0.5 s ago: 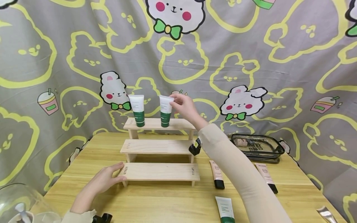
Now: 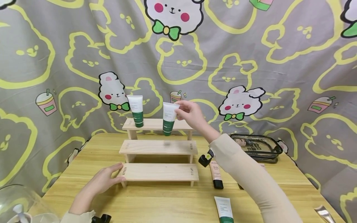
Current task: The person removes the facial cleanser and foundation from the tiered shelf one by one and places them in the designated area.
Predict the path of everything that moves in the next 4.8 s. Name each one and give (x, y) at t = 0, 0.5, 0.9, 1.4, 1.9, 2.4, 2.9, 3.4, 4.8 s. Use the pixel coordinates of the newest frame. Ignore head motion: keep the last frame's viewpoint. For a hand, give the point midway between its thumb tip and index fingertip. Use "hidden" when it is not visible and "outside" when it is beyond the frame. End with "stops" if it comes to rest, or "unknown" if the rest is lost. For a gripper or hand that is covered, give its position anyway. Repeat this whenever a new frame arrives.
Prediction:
white and green cleanser tube: (169, 119) (185, 137) (207, 147) (227, 173) (238, 199) (249, 207) (251, 210) stops
right hand: (174, 108) (192, 125) (216, 136) (234, 159) (242, 184) (252, 197) (253, 202) (253, 203) (249, 173)

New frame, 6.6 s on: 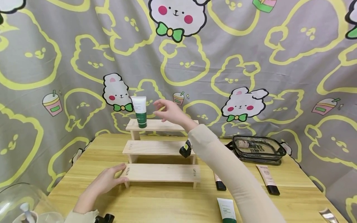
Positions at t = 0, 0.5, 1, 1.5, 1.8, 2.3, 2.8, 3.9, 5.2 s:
white and green cleanser tube: (140, 112) (140, 112) (142, 112) (142, 113) (143, 115) (162, 122) (191, 136) (254, 175) (283, 212)
right hand: (153, 109) (144, 102) (144, 102) (147, 103) (150, 104) (171, 109) (202, 122) (262, 158) (288, 202)

